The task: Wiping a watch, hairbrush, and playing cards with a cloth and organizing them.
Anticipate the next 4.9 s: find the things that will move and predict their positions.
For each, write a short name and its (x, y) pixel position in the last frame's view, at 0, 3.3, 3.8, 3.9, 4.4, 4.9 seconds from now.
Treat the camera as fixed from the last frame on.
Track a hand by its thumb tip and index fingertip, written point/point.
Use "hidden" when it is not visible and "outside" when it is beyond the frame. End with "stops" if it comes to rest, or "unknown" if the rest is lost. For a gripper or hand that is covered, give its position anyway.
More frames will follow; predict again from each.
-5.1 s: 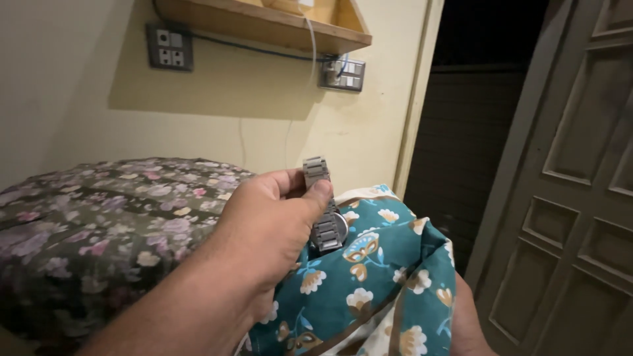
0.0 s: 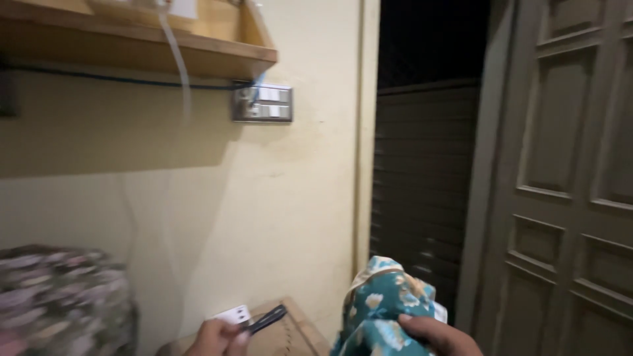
teal floral cloth: (386, 314) hidden hidden hidden (259, 351) (266, 335)
black spiral wire hairband: (279, 326) (247, 294) hidden hidden hidden (239, 249)
left hand: (245, 330)/(234, 324) (240, 276)/(263, 227) (264, 331)/(287, 249) (268, 340)/(287, 244) (253, 290)/(258, 287) (234, 234)/(240, 231)

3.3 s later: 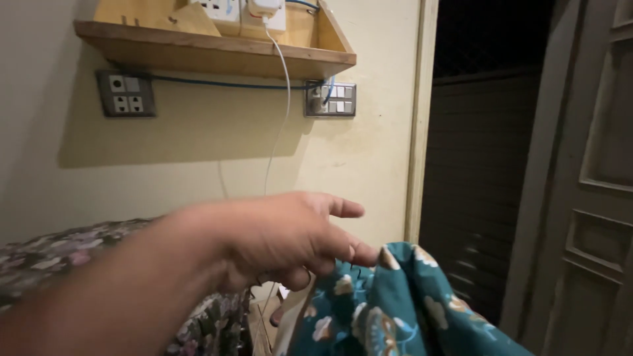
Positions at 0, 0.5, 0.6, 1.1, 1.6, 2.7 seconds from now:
teal floral cloth: hidden hidden hidden (379, 320) (375, 307) (375, 301)
black spiral wire hairband: (354, 270) hidden hidden hidden (345, 229) (361, 178)
left hand: (356, 252)/(358, 211) (386, 302)/(389, 232) (393, 309)/(389, 227) (362, 266)/(362, 265) (343, 214)/(344, 213) (293, 99)/(298, 116)

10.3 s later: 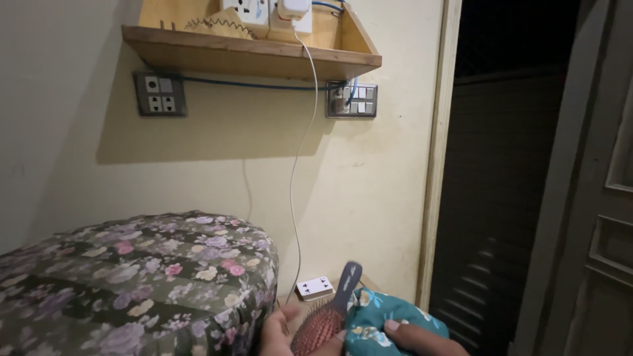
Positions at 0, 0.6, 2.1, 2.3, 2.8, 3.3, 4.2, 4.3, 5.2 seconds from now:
teal floral cloth: (388, 324) (392, 332) (410, 305) (410, 263) (372, 280) (395, 273) (432, 251) (452, 250) (419, 273)
black hairbrush with red cushion: (328, 316) (328, 342) (319, 287) (326, 220) (306, 236) (321, 240) (337, 235) (351, 231) (349, 213)
left hand: (335, 332)/(299, 319) outside/(349, 335) (345, 326)/(331, 284) (344, 261)/(322, 224) (314, 263)/(313, 225) (335, 268)/(328, 222) (376, 182)/(403, 209) (364, 179)/(399, 214) (338, 200)/(400, 219)
right hand: (394, 319)/(386, 322) (401, 289)/(383, 313) (397, 242)/(384, 271) (401, 165)/(380, 197) (361, 200)/(371, 222) (382, 198)/(381, 227) (427, 162)/(410, 191) (441, 151)/(421, 182) (404, 220)/(404, 217)

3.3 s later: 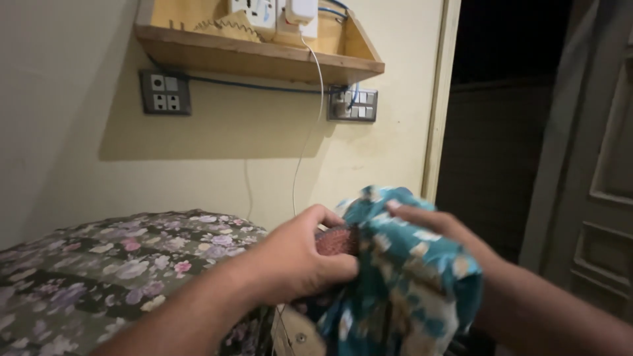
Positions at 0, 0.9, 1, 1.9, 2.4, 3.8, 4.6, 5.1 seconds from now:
teal floral cloth: (401, 275) (435, 257) (453, 256) (429, 272) (417, 272) (511, 254) (520, 237) (521, 236)
black hairbrush with red cushion: (341, 242) (360, 238) (372, 236) (365, 220) (355, 197) (442, 216) (418, 199) (428, 202)
left hand: (355, 266)/(346, 227) (396, 197)/(416, 219) (385, 193)/(413, 224) (355, 208)/(409, 228) (349, 179)/(391, 197) (463, 218)/(469, 230) (429, 171)/(442, 182) (451, 170)/(444, 188)
right hand: (392, 208)/(389, 233) (434, 179)/(417, 204) (447, 171)/(428, 196) (420, 229)/(416, 227) (405, 229)/(408, 223) (503, 208)/(496, 226) (499, 198)/(507, 192) (498, 195)/(507, 195)

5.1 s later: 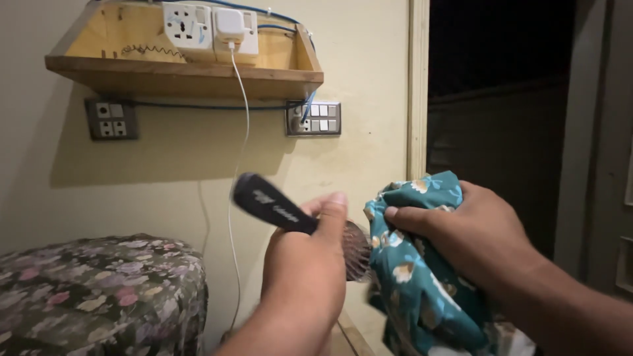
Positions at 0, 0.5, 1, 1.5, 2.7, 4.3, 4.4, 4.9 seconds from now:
teal floral cloth: (425, 267) (424, 286) (421, 275) (410, 285) (429, 271) (389, 287) (388, 289) (413, 280)
black hairbrush with red cushion: (315, 229) (321, 236) (313, 215) (301, 225) (356, 262) (289, 240) (288, 245) (296, 241)
left hand: (332, 192)/(342, 212) (334, 187)/(333, 203) (336, 185)/(343, 219) (314, 196)/(332, 209) (333, 205)/(320, 229) (253, 178)/(283, 211) (248, 193)/(281, 226) (286, 251)/(333, 257)
right hand: (393, 218)/(415, 216) (393, 251)/(409, 245) (383, 227)/(405, 214) (380, 239)/(401, 227) (377, 222)/(398, 222) (367, 271)/(387, 250) (366, 275)/(383, 252) (400, 230)/(403, 238)

